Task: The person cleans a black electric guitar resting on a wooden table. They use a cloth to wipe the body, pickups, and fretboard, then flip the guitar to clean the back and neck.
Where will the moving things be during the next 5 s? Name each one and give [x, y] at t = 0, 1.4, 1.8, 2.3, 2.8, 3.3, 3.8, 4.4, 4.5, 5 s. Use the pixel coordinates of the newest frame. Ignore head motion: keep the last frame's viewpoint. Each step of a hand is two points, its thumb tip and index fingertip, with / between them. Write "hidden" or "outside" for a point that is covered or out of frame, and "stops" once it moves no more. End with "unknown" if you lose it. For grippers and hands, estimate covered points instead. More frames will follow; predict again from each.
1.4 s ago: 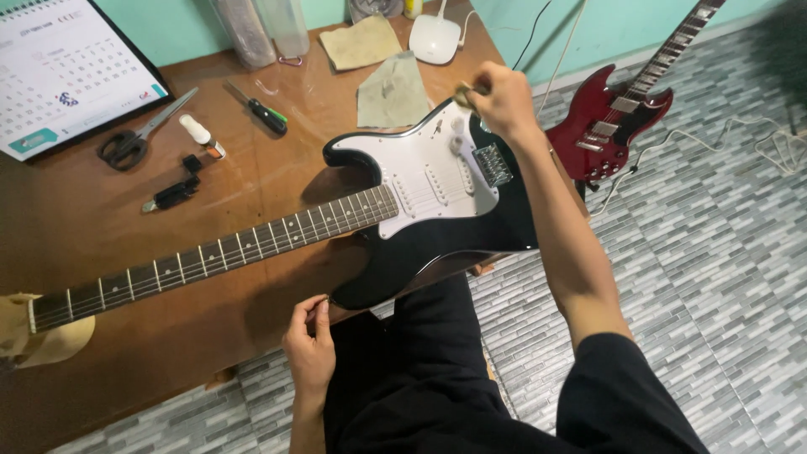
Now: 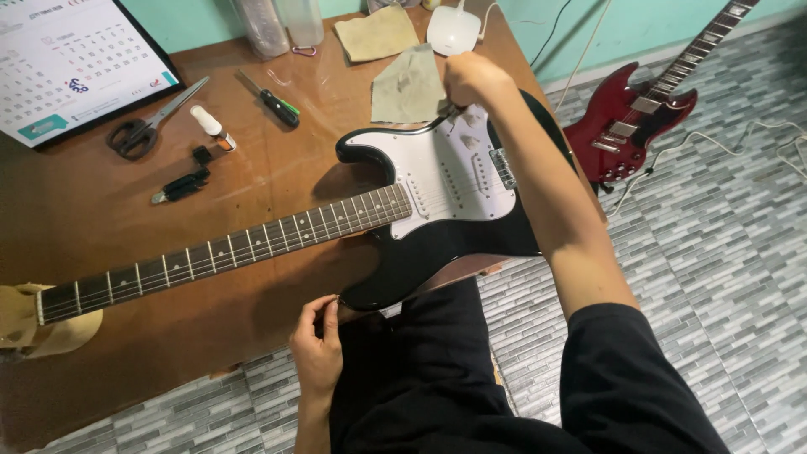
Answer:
small beige wiping cloth: [448, 107] [511, 119] [522, 94] [556, 187] [510, 221] [607, 200] [574, 220] [618, 249] [611, 248] [429, 316]
left hand: [334, 306]/[337, 297] [332, 306]/[335, 297] [333, 305]/[335, 297] [331, 307]/[333, 299] [330, 309]/[331, 301] [330, 310]/[331, 302] [329, 306]/[329, 300] [327, 308]/[328, 302] [328, 307]/[327, 300] [364, 343]/[346, 318]
right hand: [463, 93]/[454, 102] [516, 131]/[513, 126] [537, 97]/[527, 94] [572, 202]/[557, 190] [519, 234]/[503, 220] [621, 209]/[614, 197] [585, 232]/[579, 226] [620, 255]/[620, 260] [627, 247]/[627, 241] [444, 302]/[437, 294]

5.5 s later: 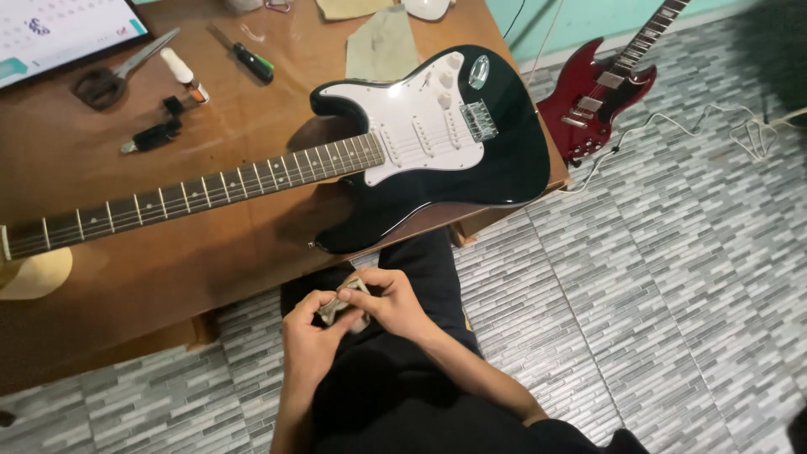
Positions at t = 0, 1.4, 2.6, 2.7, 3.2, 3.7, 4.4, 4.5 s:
small beige wiping cloth: [347, 304] [324, 319] [357, 260] [392, 239] [394, 188] [303, 270] [325, 330] [326, 315]
left hand: [353, 308]/[342, 312] [273, 306]/[292, 307] [294, 293]/[349, 276] [301, 291]/[349, 276] [287, 306]/[320, 292] [297, 282]/[307, 272] [278, 331]/[287, 351] [229, 291]/[260, 317]
right hand: [339, 294]/[342, 299] [343, 269]/[337, 274] [373, 251]/[367, 247] [422, 224]/[414, 221] [389, 207]/[370, 189] [303, 310]/[291, 302] [335, 280]/[331, 280] [337, 276]/[329, 281]

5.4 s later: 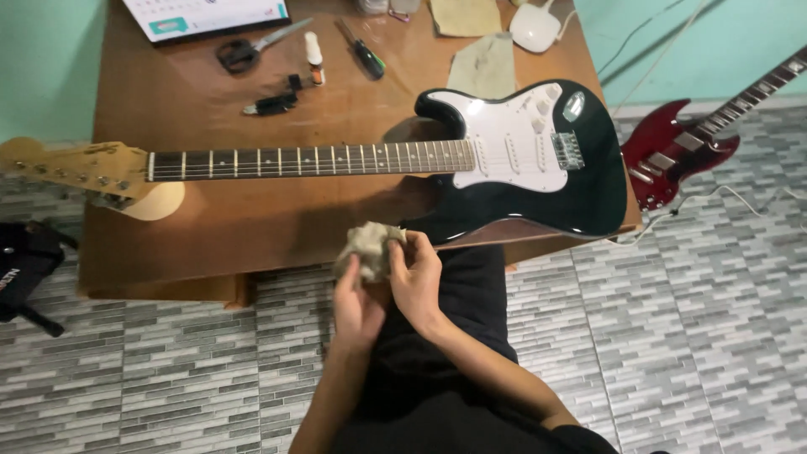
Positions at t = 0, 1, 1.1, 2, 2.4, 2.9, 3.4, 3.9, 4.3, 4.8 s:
small beige wiping cloth: [371, 250] [228, 185] [192, 186] [210, 197] [205, 204] [203, 197] [208, 191] [187, 183] [240, 180] [347, 183]
left hand: [352, 245]/[375, 244] [167, 209]/[203, 174] [130, 210]/[168, 195] [187, 211]/[192, 182] [152, 216]/[171, 177] [212, 212]/[194, 188] [226, 186]/[217, 176] [170, 170]/[165, 157] [226, 168]/[218, 155] [335, 165]/[345, 148]
right hand: [396, 241]/[398, 236] [392, 247]/[406, 218] [390, 247]/[405, 218] [385, 253]/[402, 221] [300, 237]/[306, 208] [224, 196]/[227, 191] [233, 212]/[229, 202] [305, 268]/[301, 263] [400, 213]/[395, 206] [420, 208]/[415, 201]

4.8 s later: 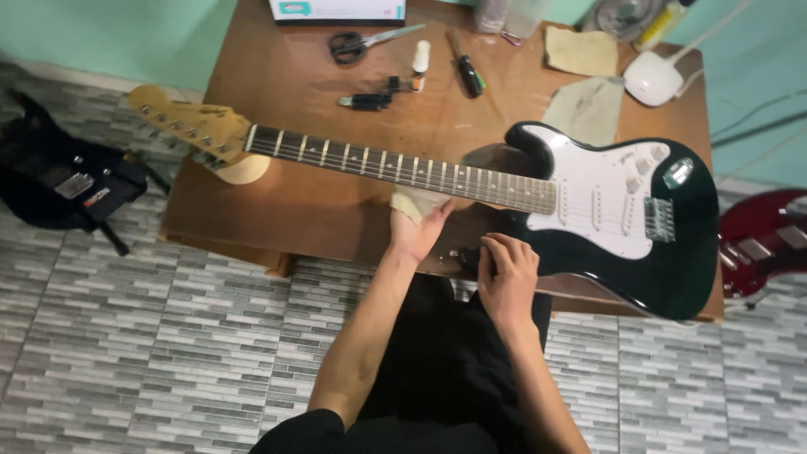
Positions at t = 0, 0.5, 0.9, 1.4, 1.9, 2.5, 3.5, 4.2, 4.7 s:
small beige wiping cloth: [416, 202] [463, 208] [455, 211] [461, 207] [476, 212] [492, 212] [300, 171] [271, 163] [260, 173]
left hand: [410, 182]/[424, 167] [461, 188]/[482, 181] [458, 193]/[472, 190] [457, 178]/[479, 175] [491, 214]/[488, 201] [513, 208]/[502, 179] [289, 153]/[293, 144] [278, 162]/[275, 154] [296, 159]/[279, 147]

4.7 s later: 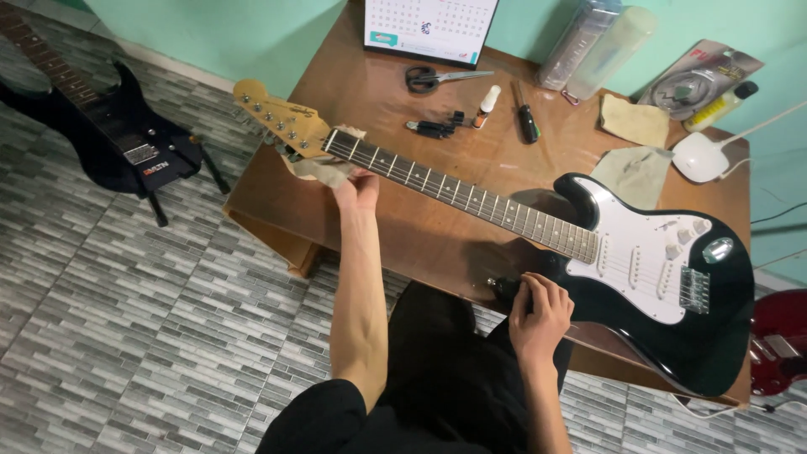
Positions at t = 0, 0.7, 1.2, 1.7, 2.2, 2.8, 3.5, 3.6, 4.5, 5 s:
small beige wiping cloth: [324, 169] [369, 182] [330, 169] [324, 143] [338, 164] [459, 214] [513, 248] [510, 248] [478, 250] [478, 301]
left hand: [359, 163]/[346, 149] [362, 159]/[373, 144] [314, 143]/[332, 128] [331, 130]/[324, 148] [323, 143]/[344, 130] [451, 191]/[462, 202] [529, 232]/[524, 240] [523, 240]/[517, 244] [474, 237]/[478, 245] [468, 283]/[467, 265]
right hand: [527, 283]/[522, 278] [526, 284]/[521, 278] [527, 284]/[522, 279] [529, 283]/[523, 278] [531, 286]/[529, 279] [534, 284]/[531, 277] [533, 283]/[531, 275] [533, 284]/[531, 276] [482, 285]/[499, 259] [501, 281]/[510, 264]

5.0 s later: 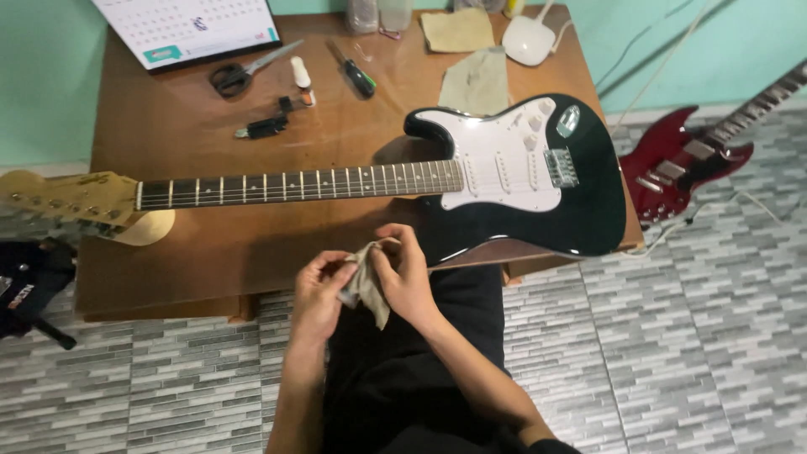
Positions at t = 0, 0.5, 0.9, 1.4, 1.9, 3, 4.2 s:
small beige wiping cloth: [368, 280] [373, 269] [442, 151] [430, 137] [431, 133] [450, 147] [622, 212]
left hand: [356, 266]/[348, 250] [367, 265]/[366, 265] [303, 200]/[300, 199] [306, 186]/[303, 181] [307, 191]/[305, 188] [309, 188]/[305, 185] [283, 185]/[297, 171]
right hand: [376, 253]/[376, 233] [385, 280]/[375, 270] [448, 141]/[442, 134] [430, 127]/[429, 123] [427, 125]/[427, 118] [452, 142]/[451, 137] [621, 174]/[619, 175]

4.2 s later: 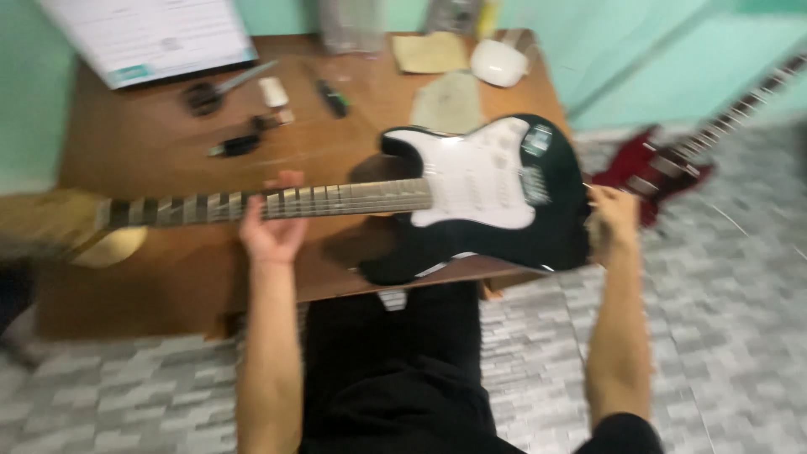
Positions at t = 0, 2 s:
black electric guitar with white pickguard: [424, 194] [401, 177]
left hand: [257, 198]/[272, 185] [226, 154]/[248, 162]

